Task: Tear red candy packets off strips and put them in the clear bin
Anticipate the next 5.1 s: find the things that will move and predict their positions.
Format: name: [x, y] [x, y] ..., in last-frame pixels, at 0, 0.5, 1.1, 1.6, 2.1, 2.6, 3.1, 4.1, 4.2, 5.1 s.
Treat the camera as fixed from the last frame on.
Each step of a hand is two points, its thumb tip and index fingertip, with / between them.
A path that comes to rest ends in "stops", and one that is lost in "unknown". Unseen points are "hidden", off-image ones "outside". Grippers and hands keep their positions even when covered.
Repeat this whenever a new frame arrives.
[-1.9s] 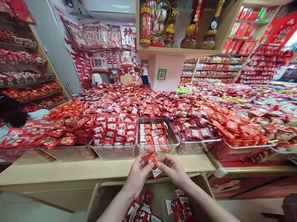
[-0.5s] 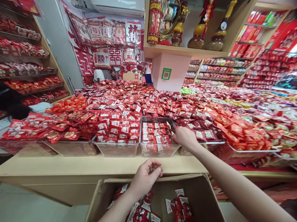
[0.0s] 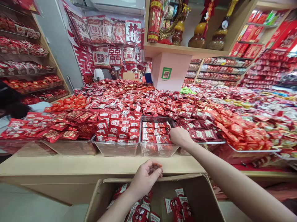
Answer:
red and white candy packet: [169, 128] hidden hidden [161, 149] [155, 162] [154, 163] hidden hidden hidden hidden
left hand: [163, 169]/[162, 167] [163, 170]/[163, 168] [162, 169]/[162, 168] [154, 161]/[155, 151] [155, 159]/[156, 154] [148, 154]/[152, 155] [156, 162]/[156, 161] [159, 165]/[159, 165] stops

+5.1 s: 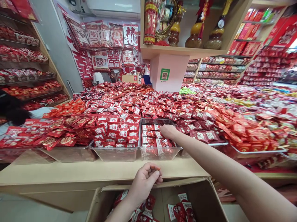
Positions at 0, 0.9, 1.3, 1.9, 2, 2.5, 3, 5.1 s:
left hand: [161, 171]/[160, 170] [160, 171]/[160, 171] [160, 171]/[160, 171] [160, 171]/[160, 170] [160, 171]/[160, 170] [160, 171]/[160, 171] [160, 170]/[159, 170] [151, 166]/[155, 165]
right hand: [164, 131]/[162, 132] [166, 129]/[164, 129] [168, 125]/[166, 127] stops

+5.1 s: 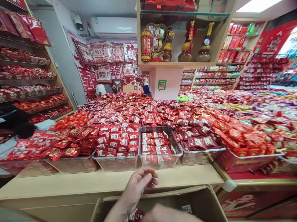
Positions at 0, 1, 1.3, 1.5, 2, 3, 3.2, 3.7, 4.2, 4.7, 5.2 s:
red and white candy packet: hidden [157, 180] [151, 172] [151, 173] [152, 175] [152, 179] [155, 176] [153, 183] [146, 172] stops
left hand: [150, 172]/[154, 171] [157, 174]/[157, 170] [154, 172]/[150, 164] [154, 174]/[151, 170] [150, 169]/[153, 165] [156, 175]/[154, 168] [154, 172]/[151, 164] [155, 173]/[156, 171] [145, 166]/[144, 164] stops

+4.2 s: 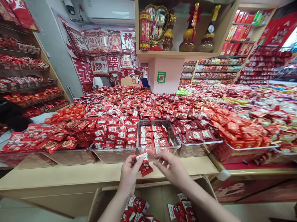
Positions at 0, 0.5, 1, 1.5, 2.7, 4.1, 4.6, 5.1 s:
red and white candy packet: [144, 165] [146, 167] [146, 166] [149, 164] [147, 126] hidden hidden hidden
left hand: [143, 158]/[142, 157] [143, 159]/[142, 159] [143, 159]/[142, 159] [143, 159]/[144, 158] [146, 160]/[147, 161] [147, 162]/[147, 162] stops
right hand: [154, 161]/[153, 158] [151, 137]/[149, 133] [149, 135]/[149, 134] [151, 163]/[152, 165] [149, 126]/[149, 126] unknown

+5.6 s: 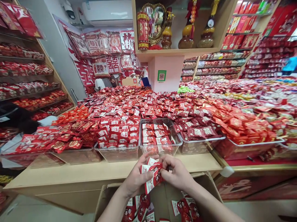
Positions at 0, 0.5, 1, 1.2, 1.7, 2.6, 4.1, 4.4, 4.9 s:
red and white candy packet: [155, 168] [161, 158] [160, 166] [160, 165] [159, 161] [152, 130] [150, 128] hidden hidden
red and white candy packet: [153, 181] [150, 175] [151, 180] [153, 179] [152, 176] [152, 176] [153, 177] stops
left hand: [153, 173]/[154, 153] [151, 166]/[150, 153] [154, 165]/[154, 169] [154, 164]/[154, 167] [152, 162]/[151, 164] [151, 161]/[151, 165] [152, 162]/[152, 166] stops
right hand: [162, 170]/[166, 172] [165, 155]/[164, 155] [161, 158]/[162, 162] [162, 156]/[167, 165] [160, 162]/[163, 156] [151, 137]/[152, 132] [153, 134]/[152, 132] [155, 141]/[152, 141] [151, 145]/[150, 143]

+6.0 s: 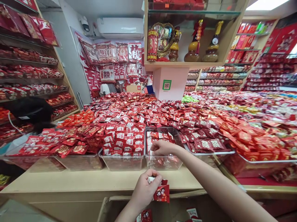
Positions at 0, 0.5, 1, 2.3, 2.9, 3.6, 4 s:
red and white candy packet: [161, 182] [160, 182] [156, 178] [165, 176] [167, 138] [156, 136] [155, 136]
left hand: [161, 175]/[161, 180] [161, 176]/[160, 181] [159, 178]/[156, 173] [159, 171]/[159, 171] [158, 171]/[158, 172] [160, 175]/[162, 177] [160, 175]/[162, 177]
right hand: [156, 154]/[152, 152] [154, 154]/[150, 152] [154, 148]/[153, 148] [169, 177]/[169, 180] [168, 139]/[169, 139] [157, 142]/[158, 141] [156, 140]/[159, 139]

